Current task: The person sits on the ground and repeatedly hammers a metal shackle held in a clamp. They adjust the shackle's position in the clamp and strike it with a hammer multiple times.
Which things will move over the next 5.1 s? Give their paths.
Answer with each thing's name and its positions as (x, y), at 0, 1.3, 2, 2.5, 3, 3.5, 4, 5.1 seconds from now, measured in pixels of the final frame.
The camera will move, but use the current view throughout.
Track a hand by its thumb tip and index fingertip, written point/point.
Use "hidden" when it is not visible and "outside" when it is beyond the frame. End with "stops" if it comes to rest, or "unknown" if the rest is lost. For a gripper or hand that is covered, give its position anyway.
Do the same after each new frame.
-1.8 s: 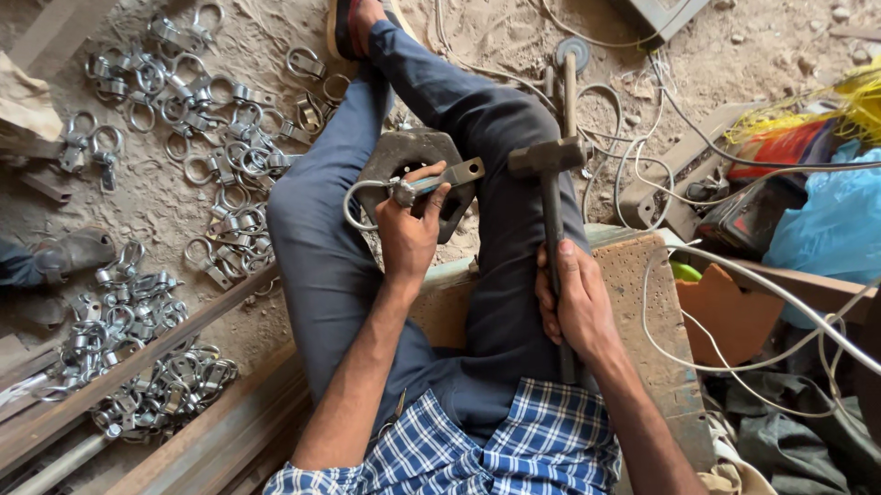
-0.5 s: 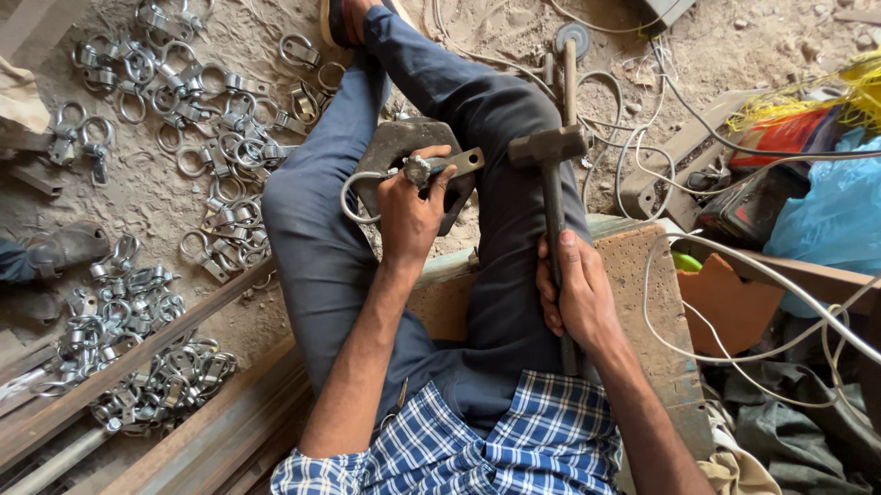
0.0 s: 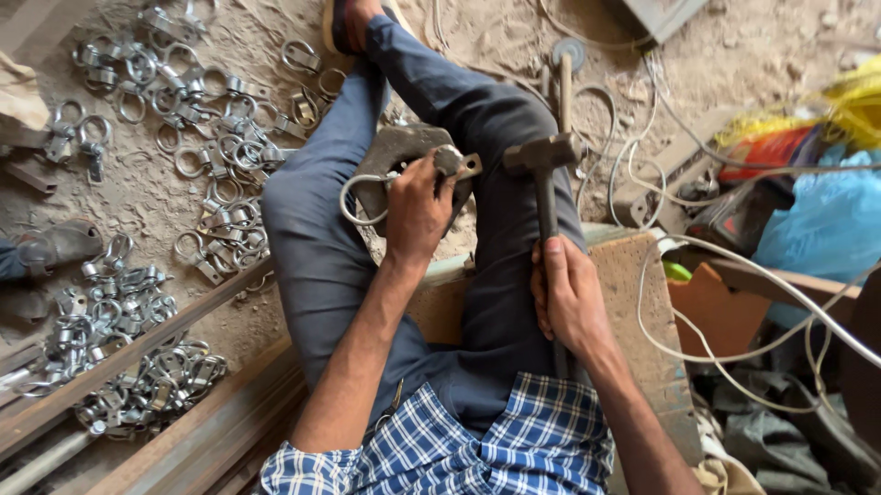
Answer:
steel hammer: (546, 214) (520, 225) (519, 217) (528, 228) (525, 224) (522, 231) (503, 223) (545, 215)
steel punch: (445, 164) (449, 157) (453, 154) (409, 179) (415, 184) (461, 169) (461, 176) (424, 174)
left hand: (464, 167)/(454, 152) (459, 172)/(440, 147) (452, 177)/(448, 162) (443, 181)/(441, 166) (449, 184)/(440, 169) (464, 185)/(453, 168) (465, 184)/(452, 159) (454, 181)/(442, 168)
right hand: (554, 239)/(535, 263) (530, 243)/(517, 268) (533, 242)/(516, 263) (541, 242)/(522, 268) (539, 243)/(520, 270) (528, 258)/(522, 281) (504, 263)/(524, 265) (555, 235)/(530, 257)

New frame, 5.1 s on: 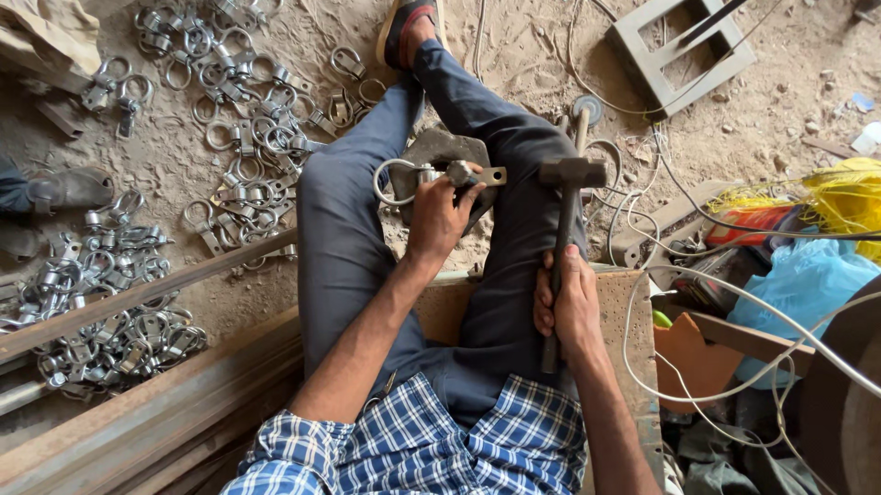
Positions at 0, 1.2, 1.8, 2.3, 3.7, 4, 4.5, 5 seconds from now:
steel hammer: (566, 228) (569, 244) (572, 229) (562, 225) (581, 230) (582, 228) (566, 231) (534, 213)
steel punch: (460, 175) (464, 186) (449, 180) (477, 176) (450, 174) (454, 171) (491, 161) (498, 168)
left hand: (486, 185)/(478, 172) (489, 192)/(482, 182) (483, 184)/(478, 171) (491, 177)/(485, 164) (478, 177)/(471, 163) (482, 174)/(475, 158) (488, 172)/(482, 154) (492, 177)/(489, 157)
right hand: (572, 247)/(544, 265) (579, 272)/(550, 287) (569, 248)/(553, 270) (561, 246)/(543, 273) (595, 249)/(562, 273) (595, 248)/(561, 270) (568, 254)/(548, 280) (554, 239)/(552, 248)

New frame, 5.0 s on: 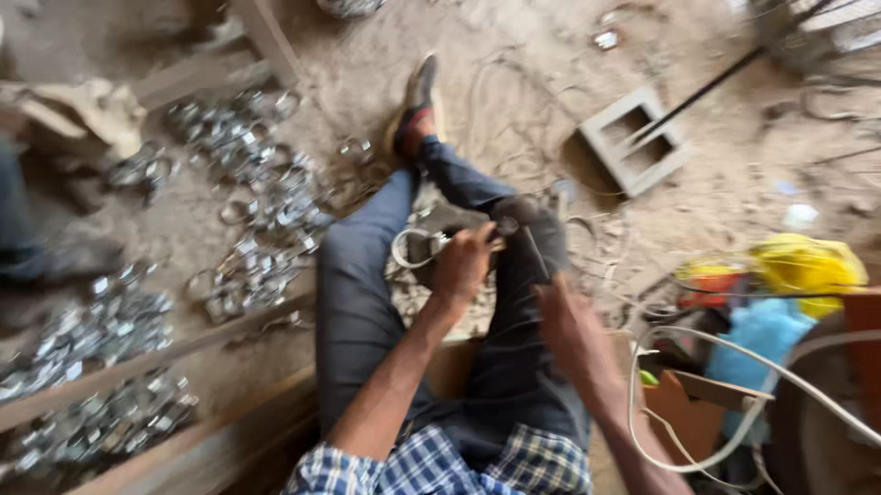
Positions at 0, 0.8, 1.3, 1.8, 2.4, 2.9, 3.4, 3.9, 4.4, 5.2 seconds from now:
steel hammer: (538, 264) (557, 270) (563, 271) (564, 271) (561, 274) stops
steel punch: (500, 230) (439, 240) (433, 233) (437, 232) (435, 228) (436, 232) (410, 231) (443, 236) (461, 242) (490, 238)
left hand: (495, 237)/(492, 221) (461, 245)/(460, 233) (453, 243)/(456, 235) (452, 243)/(457, 234) (454, 238)/(457, 232) (456, 239)/(458, 238) (425, 230)/(435, 230) (473, 246)/(466, 234) (486, 249)/(479, 235) (491, 249)/(483, 228)
right hand: (558, 284)/(556, 295) (558, 290)/(554, 313) (564, 291)/(558, 313) (565, 290)/(559, 313) (560, 291)/(557, 315) (559, 292)/(555, 315) (549, 299)/(545, 322) (553, 297)/(548, 322) (555, 299)/(550, 325) (551, 305)/(556, 328)

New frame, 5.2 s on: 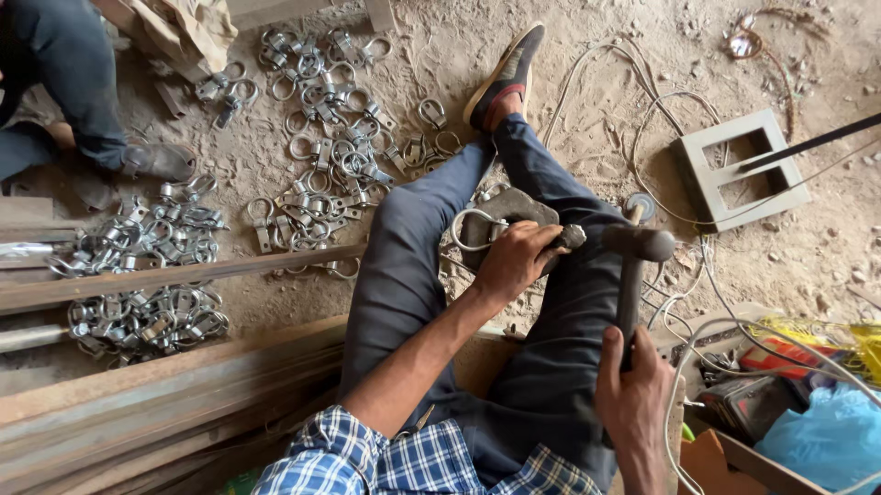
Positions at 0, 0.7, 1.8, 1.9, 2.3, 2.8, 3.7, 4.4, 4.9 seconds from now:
steel hammer: (629, 297) (615, 279) (618, 275) (619, 276) (620, 276) (645, 289) (652, 305) (647, 309) (645, 309)
steel punch: (566, 239) (569, 236) (577, 241) (579, 242) (579, 241) (569, 240) (564, 238) (536, 226) (556, 231)
metal ring shackle with flat strap: (507, 235) (513, 232) stops
right hand: (615, 329)/(610, 354) (605, 315)/(608, 339) (622, 294)/(600, 311) (621, 294)/(599, 311) (623, 294)/(600, 313) (630, 323)/(615, 336) (647, 344)/(628, 365) (661, 333)/(625, 347) (657, 331)/(621, 349)

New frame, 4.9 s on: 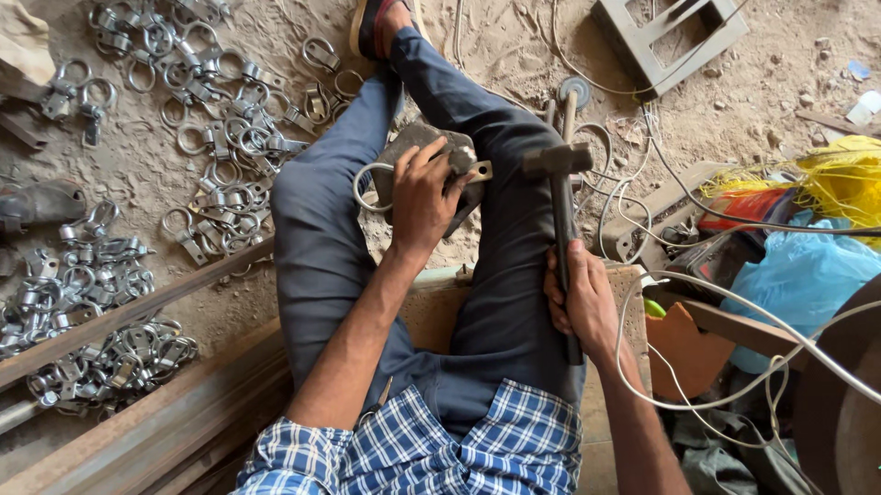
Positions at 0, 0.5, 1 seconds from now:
steel hammer: (563, 220) (627, 205) (545, 239)
steel punch: (458, 164) (476, 170) (476, 157)
right hand: (579, 240)/(550, 267) (568, 268)/(579, 269) (553, 271)/(532, 294)

